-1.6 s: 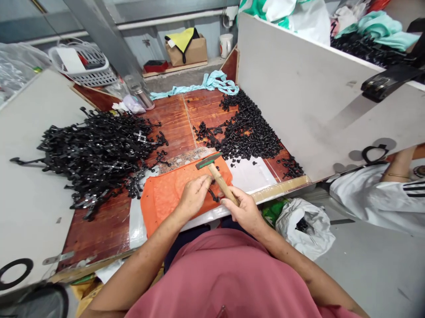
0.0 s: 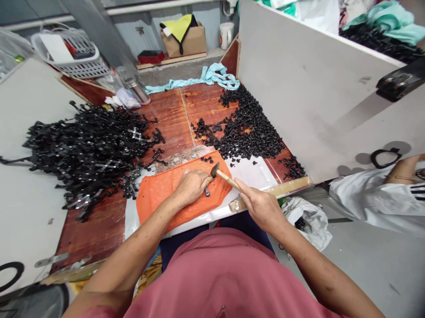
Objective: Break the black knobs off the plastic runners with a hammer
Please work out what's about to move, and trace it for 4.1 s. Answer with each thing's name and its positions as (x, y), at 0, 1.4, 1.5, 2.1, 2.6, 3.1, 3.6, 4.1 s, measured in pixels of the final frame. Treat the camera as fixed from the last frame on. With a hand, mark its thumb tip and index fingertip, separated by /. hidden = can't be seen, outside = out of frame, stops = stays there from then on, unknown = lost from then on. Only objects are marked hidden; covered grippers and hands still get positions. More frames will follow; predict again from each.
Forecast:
wooden-handled hammer: (231, 182) (249, 184) (249, 184) (248, 184) (248, 183) (248, 183) (245, 184) (228, 181)
black plastic runner: (207, 185) (211, 175) (214, 176) (204, 180) (209, 183) stops
left hand: (210, 178)/(208, 185) (207, 165)/(210, 167) (211, 166)/(212, 168) (201, 171)/(201, 172) (206, 177)/(207, 178) (207, 172)/(203, 174) (207, 175)/(207, 177) (206, 178)/(207, 176)
right hand: (244, 195)/(235, 180) (248, 195)/(244, 189) (247, 196)/(243, 189) (246, 196)/(243, 190) (246, 195)/(243, 190) (247, 195)/(243, 190) (247, 196)/(242, 190) (243, 193)/(235, 176)

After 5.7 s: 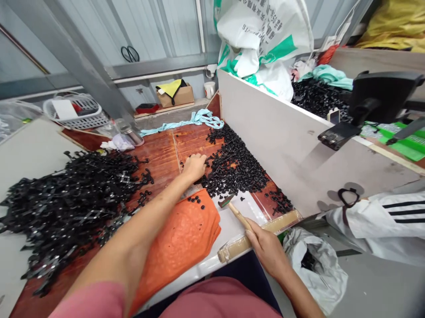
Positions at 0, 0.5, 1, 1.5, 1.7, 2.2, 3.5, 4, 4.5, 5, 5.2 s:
wooden-handled hammer: (242, 220) (242, 220) (243, 218) (243, 218) (243, 218) (220, 210) (232, 218) (225, 209) (204, 197) (203, 202) (202, 199)
black plastic runner: hidden (208, 153) (180, 197) (183, 201) (182, 204) (204, 226) (184, 206) stops
left hand: (205, 164)/(206, 161) (211, 151)/(210, 152) (178, 195)/(174, 205) (182, 195)/(180, 208) (185, 200)/(182, 207) (201, 229)/(206, 225) (182, 199)/(182, 209) (183, 199)/(183, 209) (183, 200)/(184, 207) (184, 200)/(184, 208) (181, 202)/(184, 198)
right hand: (250, 231)/(242, 218) (249, 231)/(241, 220) (250, 229)/(243, 219) (249, 230)/(244, 220) (248, 230)/(244, 222) (211, 221)/(212, 216) (236, 231)/(234, 227) (232, 222)/(226, 210) (213, 210)/(206, 194) (211, 209)/(206, 197) (208, 205)/(203, 194)

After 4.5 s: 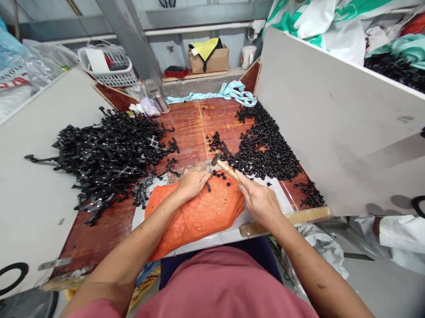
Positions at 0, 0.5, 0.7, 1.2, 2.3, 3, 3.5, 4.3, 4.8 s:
wooden-handled hammer: (233, 175) (231, 179) (230, 176) (260, 184) (263, 195) (244, 180) (237, 182) (252, 185) (239, 178)
left hand: (210, 174)/(208, 181) (210, 174)/(208, 181) (208, 175)/(209, 172) (206, 174)/(207, 175) (212, 172)/(212, 175) stops
right hand: (241, 189)/(235, 172) (239, 187)/(234, 175) (236, 183)/(231, 172) (269, 196)/(263, 180) (270, 206)/(266, 192) (254, 193)/(248, 176) (246, 194)/(240, 177) (260, 196)/(255, 180) (250, 192)/(245, 175)

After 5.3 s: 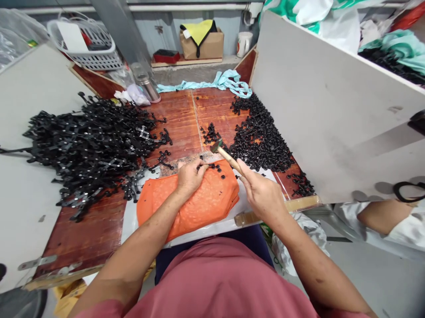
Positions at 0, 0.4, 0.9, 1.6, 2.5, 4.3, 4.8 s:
wooden-handled hammer: (233, 163) (229, 173) (231, 165) (238, 160) (238, 183) hidden hidden
black plastic runner: (205, 165) (204, 163) (205, 165) (207, 163) (218, 187) hidden hidden
left hand: (206, 165)/(206, 168) (206, 165)/(206, 167) (206, 165)/(205, 168) (203, 162)/(204, 166) (206, 188)/(206, 182) (215, 191)/(227, 180) unknown
right hand: (241, 181)/(236, 162) (240, 183)/(234, 168) (240, 181)/(233, 163) (247, 175)/(241, 160) (231, 198)/(232, 194) unknown

